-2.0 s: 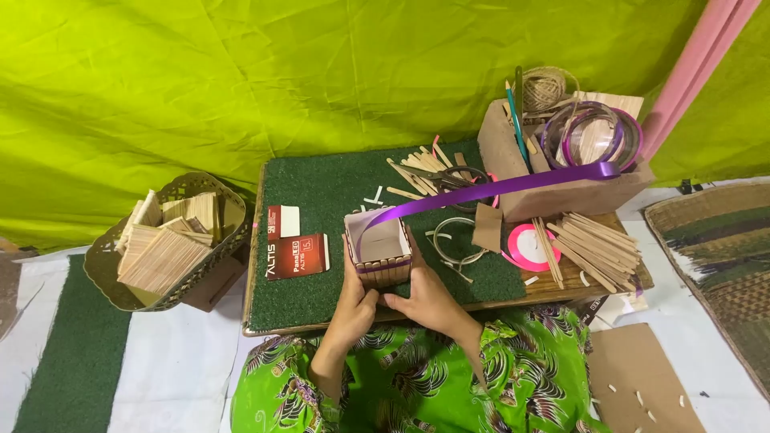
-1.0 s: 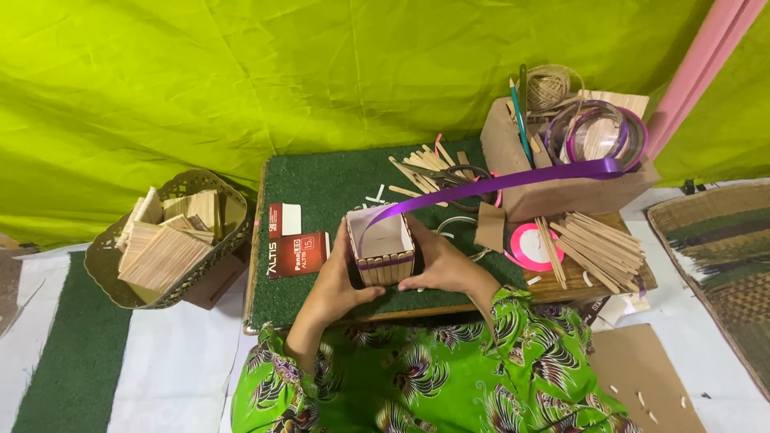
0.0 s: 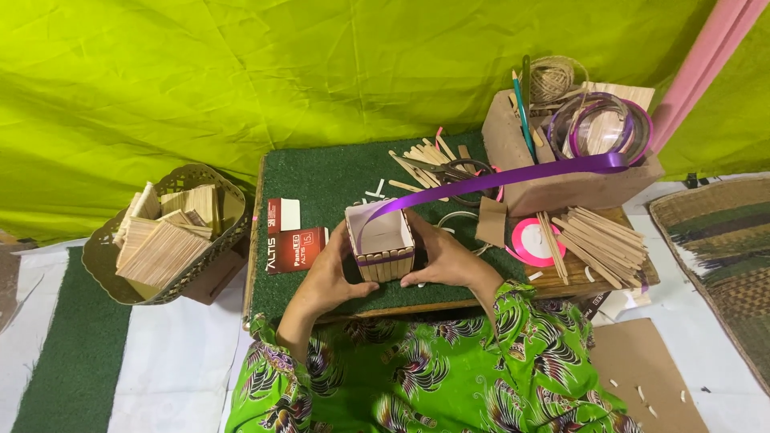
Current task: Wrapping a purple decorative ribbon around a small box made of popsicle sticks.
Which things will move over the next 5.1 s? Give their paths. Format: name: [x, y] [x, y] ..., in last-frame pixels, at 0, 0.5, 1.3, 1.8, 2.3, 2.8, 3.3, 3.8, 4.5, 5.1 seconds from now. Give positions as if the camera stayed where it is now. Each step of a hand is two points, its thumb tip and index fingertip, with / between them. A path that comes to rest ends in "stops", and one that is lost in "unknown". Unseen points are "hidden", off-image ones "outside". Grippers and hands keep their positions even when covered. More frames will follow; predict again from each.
left hand: [376, 293]/[349, 218] [381, 293]/[356, 219] [380, 295]/[357, 225] [374, 296]/[344, 216] [374, 293]/[355, 227] [374, 295]/[357, 230] [376, 285]/[357, 232] [377, 277]/[357, 228] [375, 264]/[360, 239] [375, 262]/[362, 244]
right hand: [402, 292]/[398, 212] [399, 288]/[393, 215] [395, 293]/[397, 223] [407, 290]/[405, 210] [401, 297]/[392, 230] [400, 291]/[396, 231] [406, 276]/[398, 222] [406, 262]/[397, 223] [406, 253]/[398, 230] [397, 255]/[407, 231]

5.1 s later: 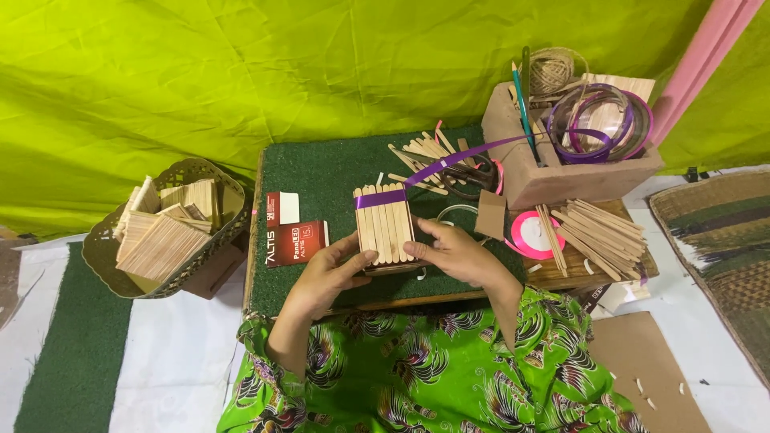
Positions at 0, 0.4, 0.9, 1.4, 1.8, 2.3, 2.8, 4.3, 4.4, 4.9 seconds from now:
long purple satin ribbon: [487, 147] [487, 147] [487, 147] [487, 147] [487, 147] [487, 147] [487, 147] [487, 147] [487, 147] [501, 189]
left hand: [374, 253]/[361, 235] [373, 252]/[363, 238] [369, 253]/[366, 227] [378, 277]/[375, 248] [376, 278]/[376, 250] [382, 283]/[376, 251] [379, 282]/[373, 251] [388, 285]/[343, 224] [391, 286]/[346, 220] [392, 286]/[354, 215]
right hand: [396, 246]/[406, 221] [404, 245]/[410, 218] [412, 255]/[405, 218] [413, 272]/[405, 242] [410, 271]/[400, 245] [402, 273]/[394, 250] [435, 230]/[426, 205] [439, 220]/[431, 214] [430, 217]/[420, 202] [413, 209]/[412, 193]

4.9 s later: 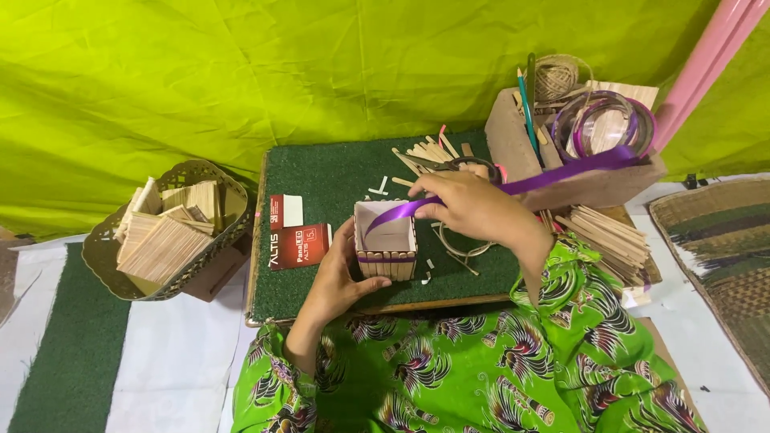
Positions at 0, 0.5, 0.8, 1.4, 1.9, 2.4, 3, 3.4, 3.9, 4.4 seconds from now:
long purple satin ribbon: [510, 188] [448, 203] [476, 197] [476, 240] [467, 252] [457, 244] [439, 234] [429, 235] [423, 240] [419, 244]
left hand: [395, 288]/[359, 217] [391, 285]/[360, 218] [391, 278]/[360, 220] [394, 238]/[355, 230] [383, 242]/[365, 233] [375, 261]/[357, 227] [384, 273]/[351, 225] [379, 269]/[350, 224] [373, 270]/[354, 233] [373, 273]/[371, 255]
right hand: [418, 211]/[417, 195] [457, 200]/[452, 201] [484, 198]/[484, 197] [484, 238]/[485, 242] [476, 248]/[472, 253] [469, 246]/[465, 252] [458, 245]/[455, 252] [455, 251]/[454, 261] [460, 260]/[452, 260] [448, 276]/[436, 266]

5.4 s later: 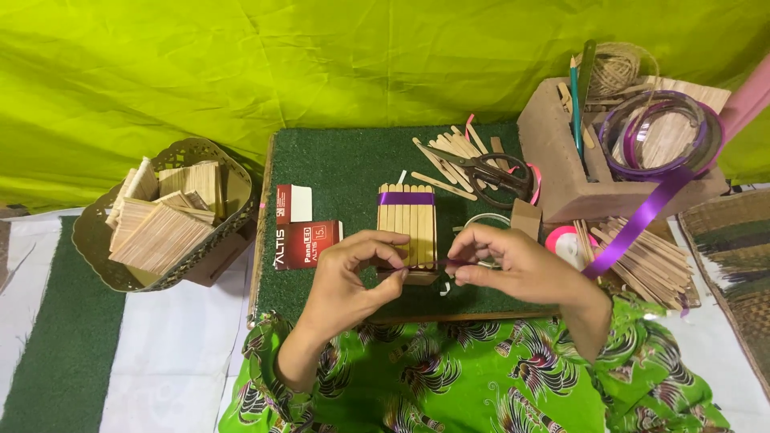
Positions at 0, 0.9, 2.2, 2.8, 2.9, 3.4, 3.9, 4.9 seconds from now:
left hand: [403, 274]/[400, 268] [376, 274]/[360, 231] [410, 281]/[400, 251] [411, 281]/[404, 263] [410, 280]/[405, 264] [411, 283]/[406, 269] [408, 281]/[404, 271] [405, 280]/[404, 277]
right hand: [457, 270]/[446, 261] [453, 248]/[441, 233] [476, 260]/[466, 241] [470, 266]/[461, 249] [470, 266]/[461, 249] [469, 269]/[459, 251] stops

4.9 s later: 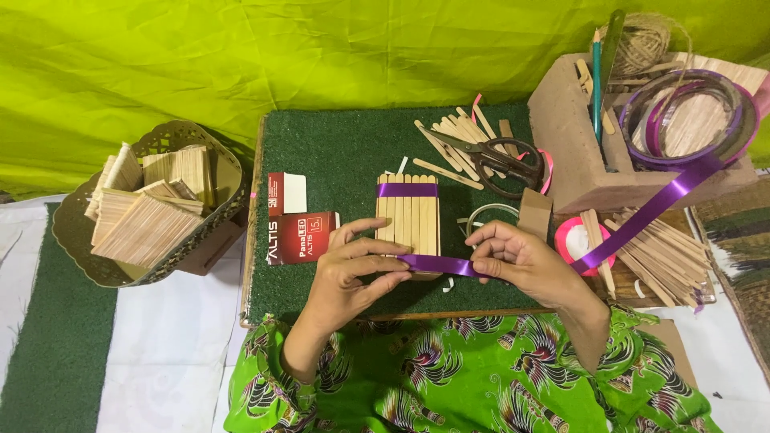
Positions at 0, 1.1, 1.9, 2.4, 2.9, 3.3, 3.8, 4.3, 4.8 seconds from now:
left hand: [407, 273]/[406, 270] [406, 274]/[404, 269] [405, 274]/[406, 272] [405, 275]/[406, 273] [407, 276]/[407, 256] [406, 277]/[405, 255] [407, 276]/[406, 251] [407, 278]/[406, 257] [406, 275]/[405, 259]
right hand: [475, 264]/[468, 241] [477, 271]/[469, 257] [476, 272]/[467, 262] [477, 268]/[466, 259] stops

